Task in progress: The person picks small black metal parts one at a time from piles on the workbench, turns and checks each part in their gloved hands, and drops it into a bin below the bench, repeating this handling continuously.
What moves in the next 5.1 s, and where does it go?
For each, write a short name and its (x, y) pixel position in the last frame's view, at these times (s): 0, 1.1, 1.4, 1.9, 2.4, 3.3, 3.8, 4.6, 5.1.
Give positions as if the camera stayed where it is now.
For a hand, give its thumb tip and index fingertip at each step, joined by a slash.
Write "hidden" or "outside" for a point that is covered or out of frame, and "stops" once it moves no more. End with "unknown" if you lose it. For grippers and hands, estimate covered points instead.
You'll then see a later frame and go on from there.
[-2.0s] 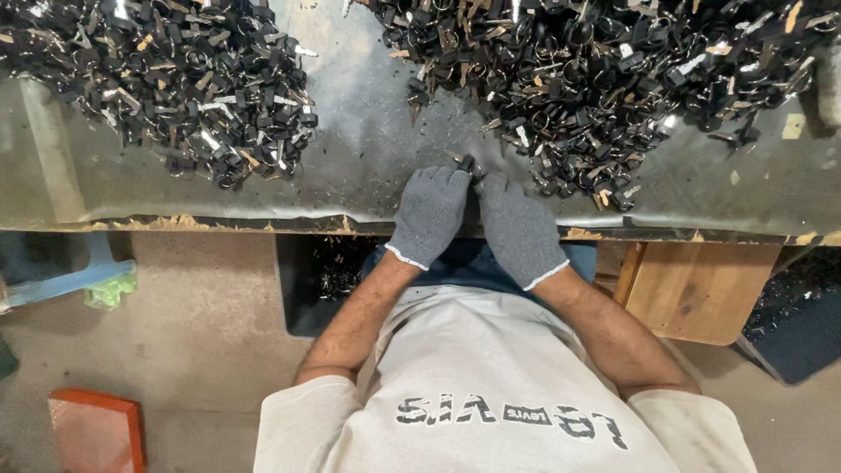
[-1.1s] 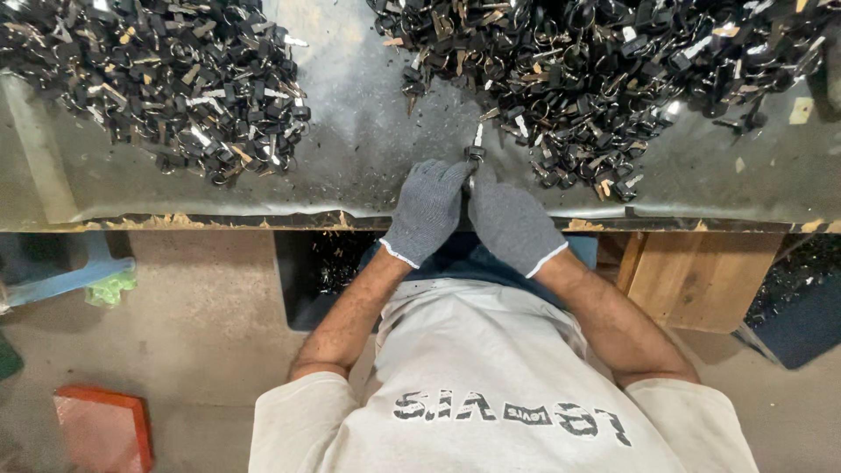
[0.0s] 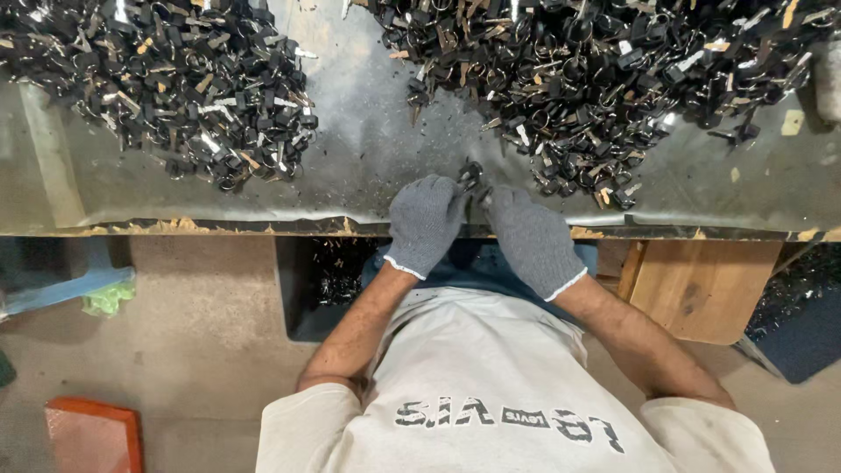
small knife with taped handle: (485, 198) (488, 191) (476, 212) (481, 195) (494, 172) (477, 188) (489, 189) stops
black-headed keys on ring: (419, 95) (423, 88) (467, 158) (446, 168) (472, 163) (474, 161) (478, 175) (482, 179) hidden
left hand: (462, 197)/(455, 195) (423, 104)/(404, 78) (464, 176)/(446, 144) (451, 183)/(434, 165) (452, 190)/(453, 170) (453, 195)/(466, 162) (458, 195)/(454, 191) (460, 194)/(480, 174) (457, 176)/(458, 147)
right hand: (494, 214)/(507, 202) (486, 205)/(498, 187) (486, 225)/(493, 204) (484, 210)/(494, 191) (489, 187)/(506, 161) (478, 193)/(488, 170) (487, 204)/(495, 192) (486, 212)/(499, 163) (489, 210)/(500, 187)

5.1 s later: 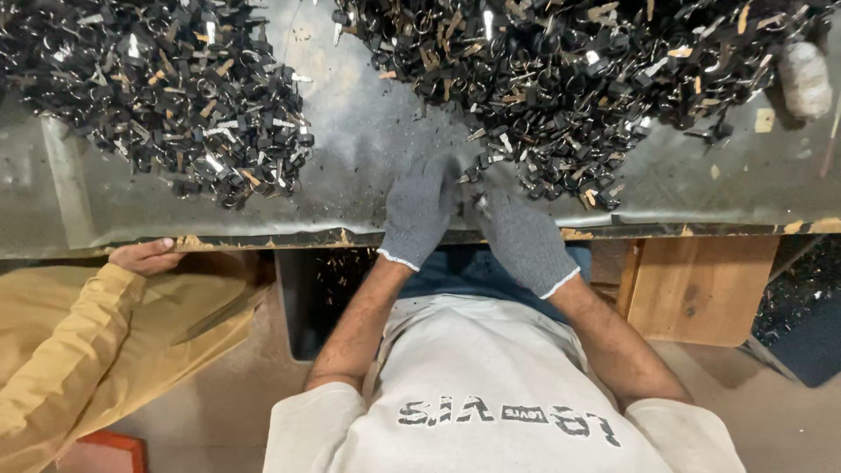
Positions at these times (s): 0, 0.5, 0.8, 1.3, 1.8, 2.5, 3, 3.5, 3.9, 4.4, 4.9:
black-headed keys on ring: (473, 172) (466, 172) (472, 173) (458, 174) (463, 173) (472, 177) (469, 173) (472, 190) (468, 185) (472, 185) hidden
left hand: (450, 186)/(449, 158) (451, 194)/(452, 173) (461, 192)/(461, 166) (454, 196)/(450, 186) (456, 198)/(461, 187) (457, 199)/(456, 190) (454, 205)/(466, 185) (452, 204)/(447, 200) (459, 213)/(455, 213) (461, 207)/(452, 210) (434, 98)/(408, 79)
right hand: (482, 218)/(492, 195) (490, 228)/(503, 203) (482, 211)/(490, 154) (474, 207)/(477, 155) (479, 205)/(480, 162) (485, 203)/(496, 192) (480, 210)/(485, 196) (480, 216)/(484, 196) (474, 218)/(484, 208) (482, 213)/(488, 174) (474, 209)/(486, 178)

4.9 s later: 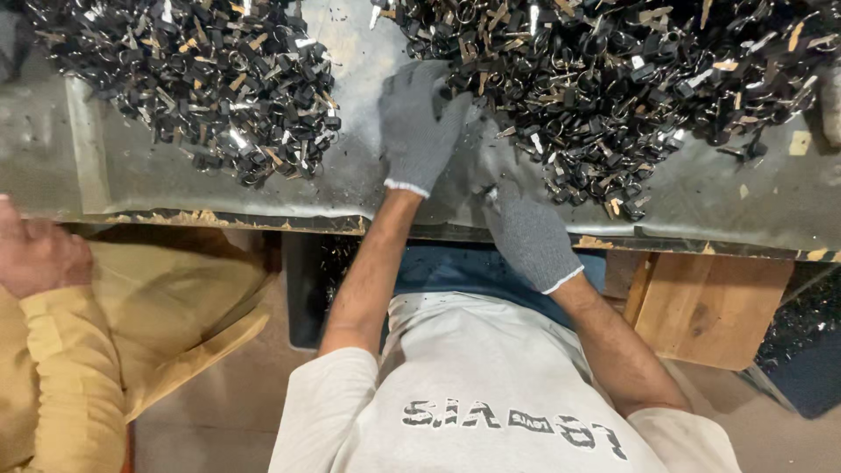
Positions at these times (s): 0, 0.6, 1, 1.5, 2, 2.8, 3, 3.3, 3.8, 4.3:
small knife with taped handle: (490, 194) (500, 200) (520, 220) (520, 206) (498, 205) (490, 191) (496, 204) (490, 194) (495, 195) (490, 189)
black-headed keys on ring: hidden (447, 98) (489, 212) (481, 211) (490, 177) (491, 171) (488, 173) (485, 179) (491, 175) (496, 176)
left hand: (463, 92)/(439, 70) (456, 114)/(439, 96) (500, 208)/(495, 204) (485, 220)/(487, 208) (478, 197)/(467, 176) (477, 197)/(481, 183) (475, 198)/(461, 169) (472, 200)/(478, 189) (477, 193)/(468, 182) (471, 204)/(475, 189)
right hand: (491, 209)/(507, 179) (489, 212)/(504, 177) (502, 230)/(516, 191) (501, 225)/(505, 208) (495, 222)/(506, 182) (496, 201)/(501, 195) (498, 209)/(507, 170) (502, 204)/(510, 192) (496, 209)/(506, 187) (499, 205)/(503, 188)

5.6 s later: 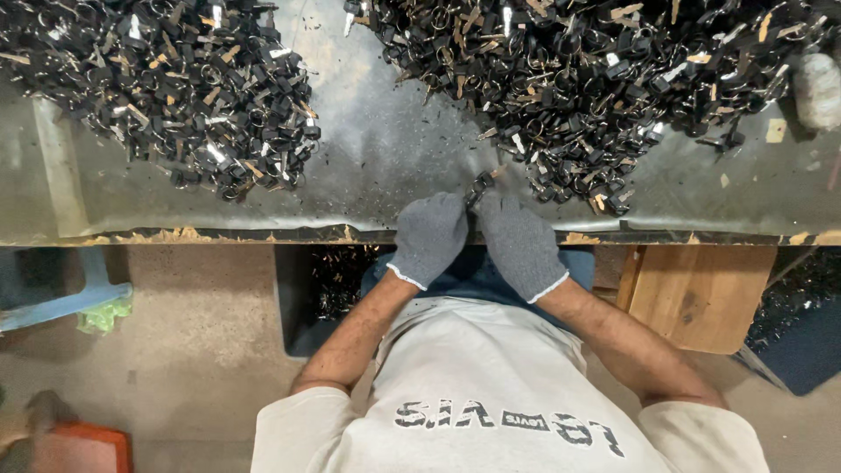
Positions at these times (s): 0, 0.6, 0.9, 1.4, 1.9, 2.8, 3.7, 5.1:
small knife with taped handle: (481, 201) (490, 191) (482, 199) (469, 231) (480, 192) (478, 194) (482, 198) (475, 191)
black-headed keys on ring: hidden hidden hidden (489, 189) (474, 174) (473, 169) (478, 192) hidden
left hand: (461, 211)/(458, 210) (463, 213)/(455, 210) (464, 210)/(459, 210) (486, 179)/(492, 165) (463, 198)/(463, 188) (460, 203)/(472, 180) (467, 208)/(458, 210) (459, 200)/(457, 187)
right hand: (491, 217)/(492, 205) (482, 207)/(495, 182) (486, 211)/(491, 192) (474, 247)/(478, 227) (479, 211)/(488, 180) (487, 207)/(496, 186) (491, 202)/(499, 196) (473, 205)/(474, 172)

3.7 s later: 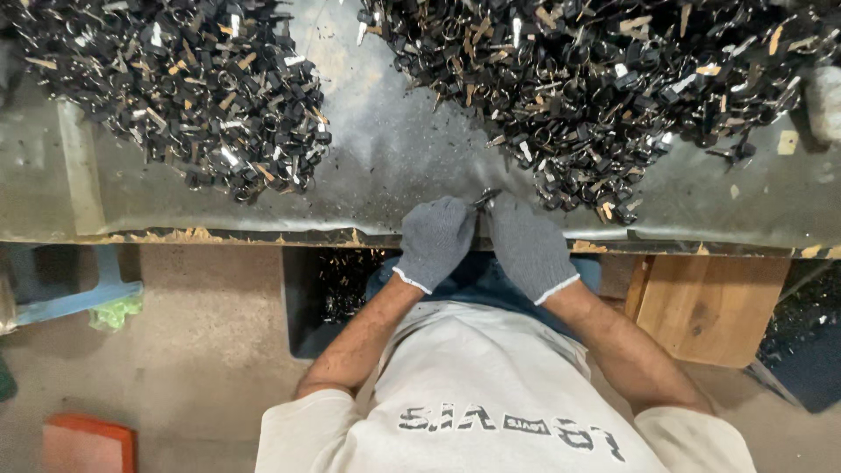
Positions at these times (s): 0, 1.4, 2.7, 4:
left hand: (474, 214)/(465, 217) (466, 207)/(465, 194) (463, 209)/(466, 197) (472, 226)/(465, 225)
right hand: (498, 209)/(507, 203) (480, 211)/(481, 179) (484, 219)/(498, 203) (494, 229)/(498, 216)

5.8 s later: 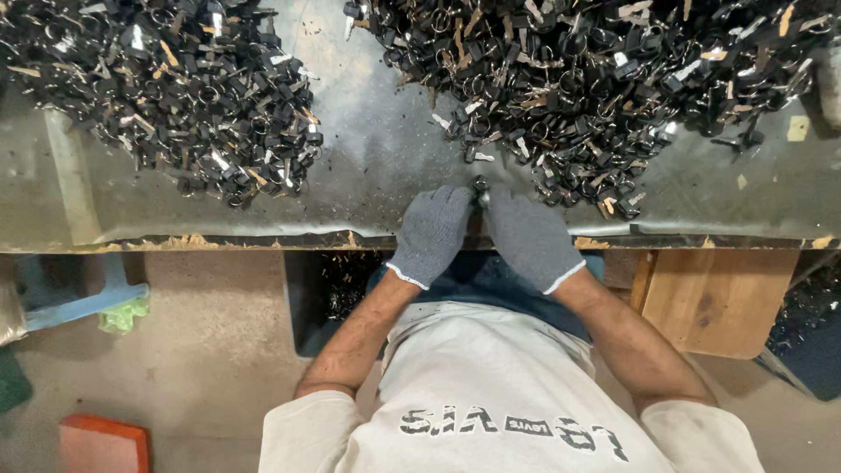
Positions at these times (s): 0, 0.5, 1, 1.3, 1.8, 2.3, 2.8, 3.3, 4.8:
black-headed keys on ring: (472, 154) (472, 154) (472, 154) (472, 154) (469, 147) (473, 189) (486, 182) (485, 184) (472, 186)
left hand: (461, 214)/(468, 196) (464, 212)/(458, 178) (465, 219)/(458, 220) (471, 213)/(461, 214) (484, 146)/(463, 143) (463, 201)/(463, 190) (467, 202)/(465, 193) (464, 207)/(466, 194) (464, 215)/(474, 197)
right hand: (488, 216)/(498, 202) (480, 215)/(484, 203) (487, 222)/(488, 209) (498, 217)/(501, 204) (485, 210)/(492, 189) (478, 215)/(488, 198) (506, 208)/(506, 195) (481, 215)/(495, 196) (490, 222)/(500, 212)

